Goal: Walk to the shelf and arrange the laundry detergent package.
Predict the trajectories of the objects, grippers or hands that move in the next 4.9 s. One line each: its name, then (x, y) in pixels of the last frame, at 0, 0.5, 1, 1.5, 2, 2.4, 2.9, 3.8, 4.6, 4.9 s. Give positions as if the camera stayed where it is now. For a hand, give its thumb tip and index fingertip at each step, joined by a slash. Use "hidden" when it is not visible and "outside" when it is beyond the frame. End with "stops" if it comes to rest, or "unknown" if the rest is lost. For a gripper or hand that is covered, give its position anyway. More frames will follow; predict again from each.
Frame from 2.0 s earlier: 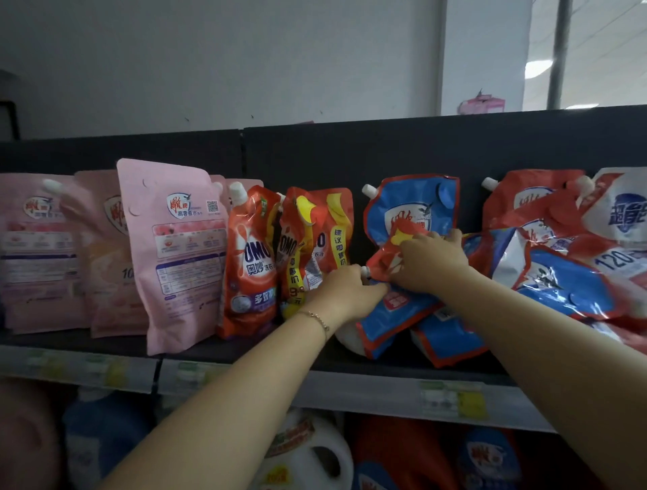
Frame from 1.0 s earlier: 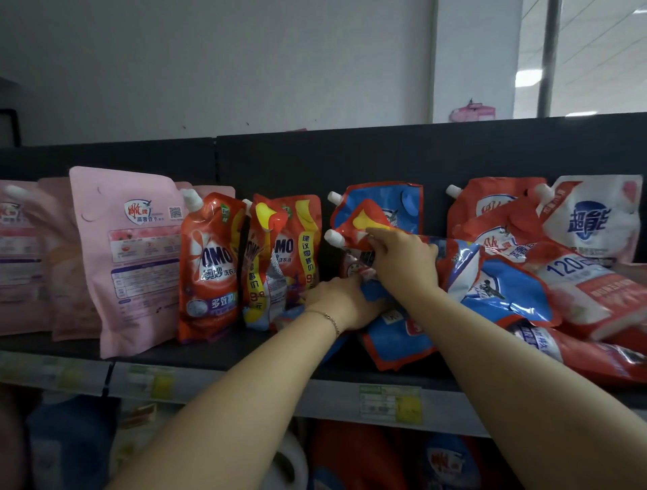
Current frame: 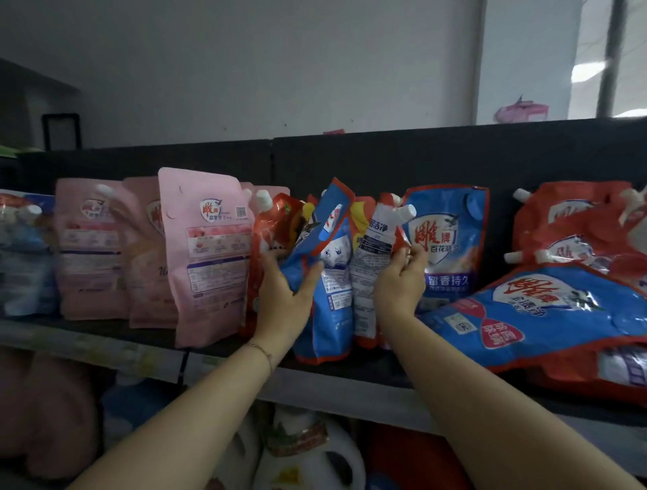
blue detergent pouch with red trim: (531, 315) (531, 315) (531, 315) (552, 317) (514, 310) (496, 279) (452, 273) (464, 265) (449, 268) (449, 268)
red detergent pouch: (602, 253) (602, 253) (602, 253) (602, 253) (602, 253) (602, 253) (602, 253) (602, 253) outside outside
left hand: (324, 267)/(300, 247) (350, 296)/(298, 248) (377, 300)/(353, 262) (523, 326)/(483, 312) (609, 336)/(558, 299) (522, 264)/(492, 288) (459, 251)/(445, 254) (496, 305)/(493, 292) (584, 308)/(568, 300) (597, 311)/(577, 308)
right hand: (405, 249)/(398, 253) (389, 273)/(412, 263) (408, 291)/(417, 298) (507, 290)/(510, 292) (581, 286)/(577, 280) (577, 271)/(586, 238) (431, 339)/(461, 324) (510, 310)/(512, 287) (643, 330)/(644, 313) outside

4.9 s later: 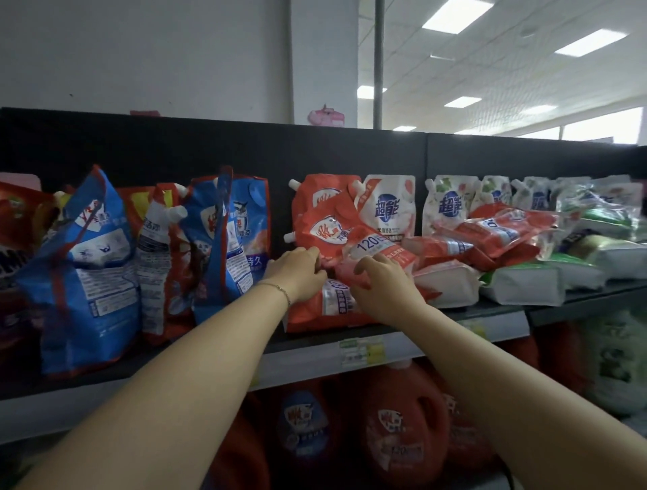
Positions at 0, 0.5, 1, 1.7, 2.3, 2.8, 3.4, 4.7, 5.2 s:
red detergent pouch: (359, 245) (361, 243) (356, 238) (366, 233) (386, 210) (385, 215) (397, 169) (331, 243) (349, 244)
red detergent pouch: (336, 305) (336, 305) (336, 305) (336, 305) (336, 305) (341, 300) (351, 276) (295, 231) (311, 241)
left hand: (326, 268)/(316, 269) (337, 267)/(326, 268) (336, 269)/(320, 265) (332, 207)/(333, 207) (393, 233)/(387, 228) (389, 311)/(373, 304) (364, 268)/(374, 261) (315, 261)/(319, 242) (395, 275)/(399, 259)
right hand: (353, 286)/(354, 271) (350, 267)/(356, 256) (356, 259)/(354, 250) (345, 256)/(365, 230) (384, 231)/(381, 210) (389, 222)/(380, 214) (406, 174)/(398, 162) (309, 263)/(313, 232) (407, 253)/(404, 259)

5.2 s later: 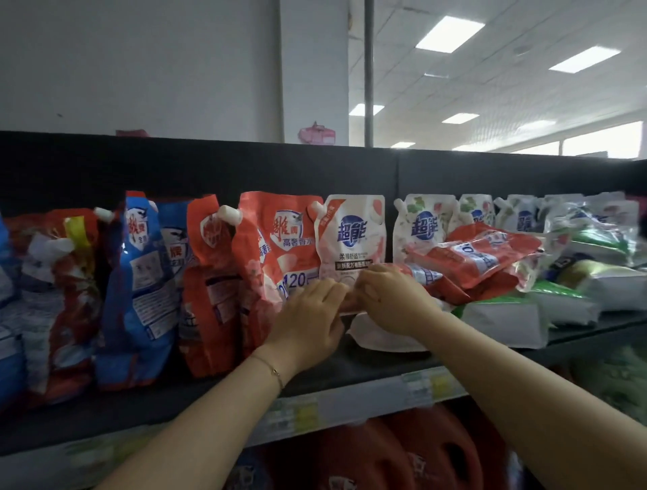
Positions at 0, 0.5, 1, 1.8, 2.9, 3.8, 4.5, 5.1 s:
white and pink detergent pouch: (389, 331) (406, 317) (395, 298) (346, 251) (333, 263) (343, 263) stops
left hand: (338, 315)/(346, 295) (411, 356)/(384, 307) (403, 328)/(386, 272) (316, 216)/(300, 208) (363, 328)/(338, 287) (367, 332)/(332, 261) (363, 329)/(336, 264) (351, 333)/(341, 269)
right hand: (356, 287)/(356, 293) (389, 331)/(392, 304) (376, 272)/(387, 284) (390, 251)/(401, 270) (336, 295)/(335, 251) (340, 302)/(355, 270) (347, 305)/(358, 272) (343, 309)/(354, 274)

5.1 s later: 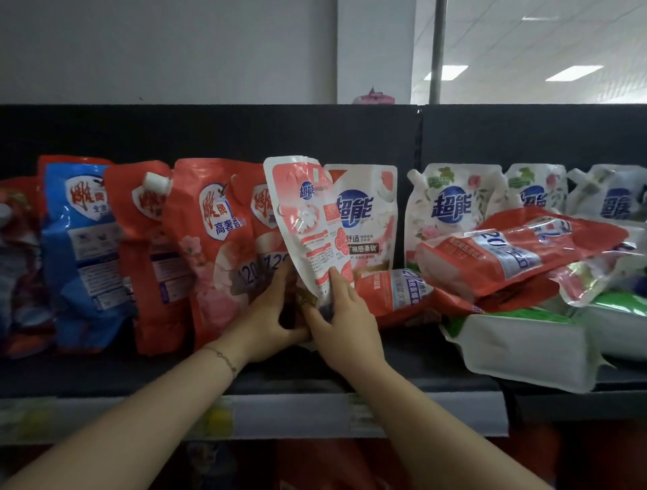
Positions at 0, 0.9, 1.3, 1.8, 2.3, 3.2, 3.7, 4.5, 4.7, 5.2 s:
red detergent pouch: (404, 293) (404, 293) (402, 299) (433, 297) (440, 279) (437, 257) (424, 239) stops
red detergent pouch: (516, 251) (516, 251) (516, 251) (544, 239) (545, 239) (559, 247) (569, 247) (570, 244) (558, 238) (504, 179)
left hand: (318, 329)/(306, 253) (313, 319)/(309, 311) (417, 300)/(404, 275) (428, 309)/(417, 259) (409, 275)/(403, 265) (448, 250)/(407, 224) (518, 245)/(542, 226) (555, 251)/(546, 249) (513, 219)/(510, 228) (462, 166)/(467, 181)
right hand: (305, 300)/(332, 260) (306, 307)/(326, 283) (403, 283)/(394, 280) (441, 272)/(426, 263) (468, 230)/(456, 241) (469, 270)/(450, 260) (496, 258)/(480, 253) (577, 244)/(578, 254) (580, 246)/(591, 266) (521, 221)/(502, 230)

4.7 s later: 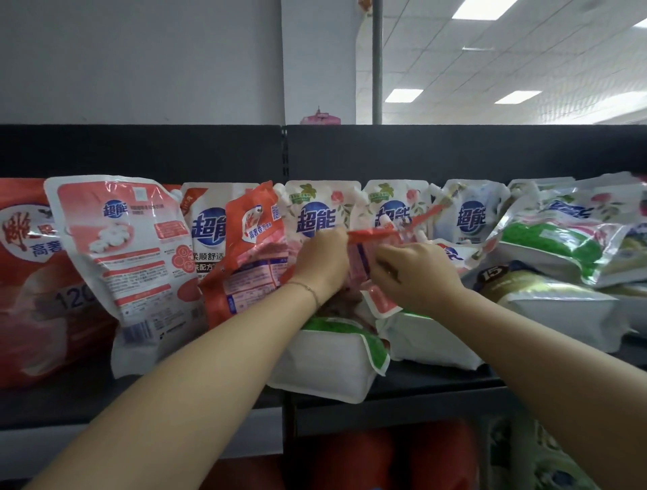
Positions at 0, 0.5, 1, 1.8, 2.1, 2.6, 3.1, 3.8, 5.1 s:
red detergent pouch: (376, 251) (285, 196) (178, 261) (118, 275) (96, 273) stops
white and green floral detergent pouch: (329, 357) (329, 357) (329, 357) (329, 357) (329, 357) (329, 357) (325, 352) (299, 318) (201, 276)
left hand: (339, 234)/(342, 242) (225, 185)/(242, 199) (113, 259)/(132, 268) (71, 298)/(47, 291) (141, 305)/(135, 304) (275, 304)/(263, 319) (292, 318)/(292, 324) (288, 238)/(281, 235) (242, 289)/(250, 274)
right hand: (374, 258)/(390, 276) (302, 236)/(307, 245) (196, 302)/(215, 287) (151, 303)/(174, 299) (184, 287)/(216, 304) (304, 280)/(322, 287) (313, 306)/(342, 313) (313, 288)/(327, 304) (275, 299)/(284, 307)

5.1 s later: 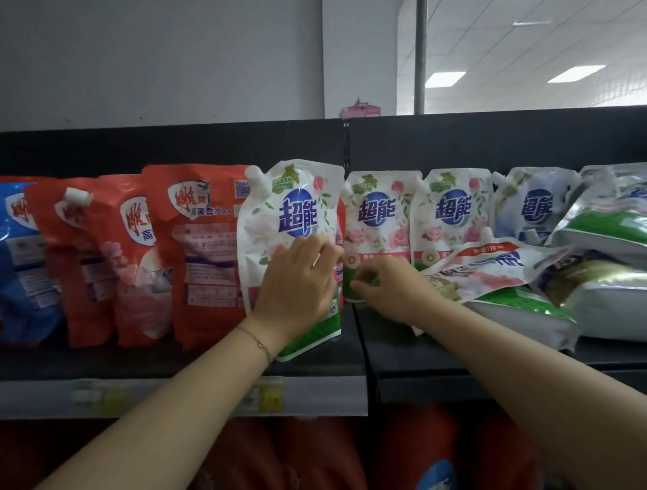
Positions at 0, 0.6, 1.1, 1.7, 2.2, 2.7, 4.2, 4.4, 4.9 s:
white and pink detergent pouch: (485, 271) (487, 263) (468, 267) (422, 259) (368, 250) (372, 236) (366, 241) stops
white and green floral detergent pouch: (526, 316) (526, 316) (526, 316) (526, 316) (526, 316) (526, 316) (534, 300) (524, 292) (481, 241)
left hand: (324, 271)/(334, 257) (469, 293)/(452, 261) (498, 270)/(485, 264) (424, 217)/(419, 244) (355, 230)/(336, 221) (413, 267)/(417, 264) (482, 272)/(470, 285) (469, 262)/(460, 264) (437, 236)/(428, 217)
right hand: (350, 281)/(357, 288) (465, 269)/(485, 286) (502, 259)/(511, 274) (454, 266)/(470, 281) (356, 303)/(388, 317) (415, 275)/(434, 282) (477, 331)/(484, 286) (476, 319)/(479, 275) (423, 332)/(429, 273)

